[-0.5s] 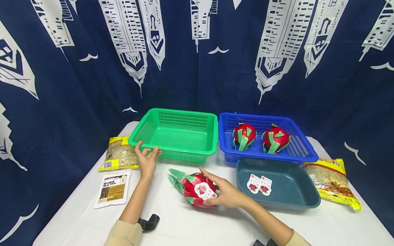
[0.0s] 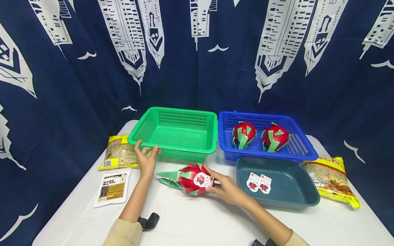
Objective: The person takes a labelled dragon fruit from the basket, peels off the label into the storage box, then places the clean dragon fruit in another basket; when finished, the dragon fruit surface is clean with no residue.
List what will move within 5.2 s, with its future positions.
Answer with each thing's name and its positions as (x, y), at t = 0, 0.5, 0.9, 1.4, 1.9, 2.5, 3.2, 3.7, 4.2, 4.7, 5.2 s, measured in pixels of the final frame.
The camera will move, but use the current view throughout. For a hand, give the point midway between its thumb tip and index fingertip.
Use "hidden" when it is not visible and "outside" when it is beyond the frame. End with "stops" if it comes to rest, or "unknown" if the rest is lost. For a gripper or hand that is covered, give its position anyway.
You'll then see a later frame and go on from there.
red dragon fruit with green leaves: (192, 180) (194, 180) (195, 180) (195, 180) (195, 181) (196, 179) (196, 179) (196, 179) (197, 179) (200, 178) (249, 130)
white dragon fruit label sticker: (203, 180) (203, 180) (203, 179) (203, 179) (203, 180) (275, 178) (278, 186) stops
left hand: (153, 143) (187, 153) (205, 182) (205, 181) (204, 181) (204, 180) (204, 180) (204, 180) (204, 180) (209, 178) (255, 131)
right hand: (208, 178) (211, 178) (215, 179) (215, 178) (217, 182) (282, 171) (279, 181) (279, 182) (280, 187) (291, 164) (308, 145)

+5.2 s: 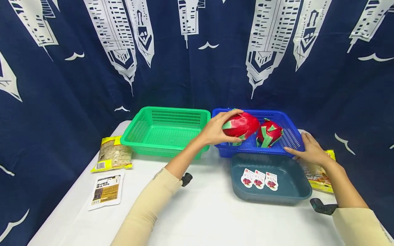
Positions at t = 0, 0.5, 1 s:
red dragon fruit with green leaves: (241, 126) (265, 136) (256, 141)
left hand: (246, 127) (269, 135) (263, 138)

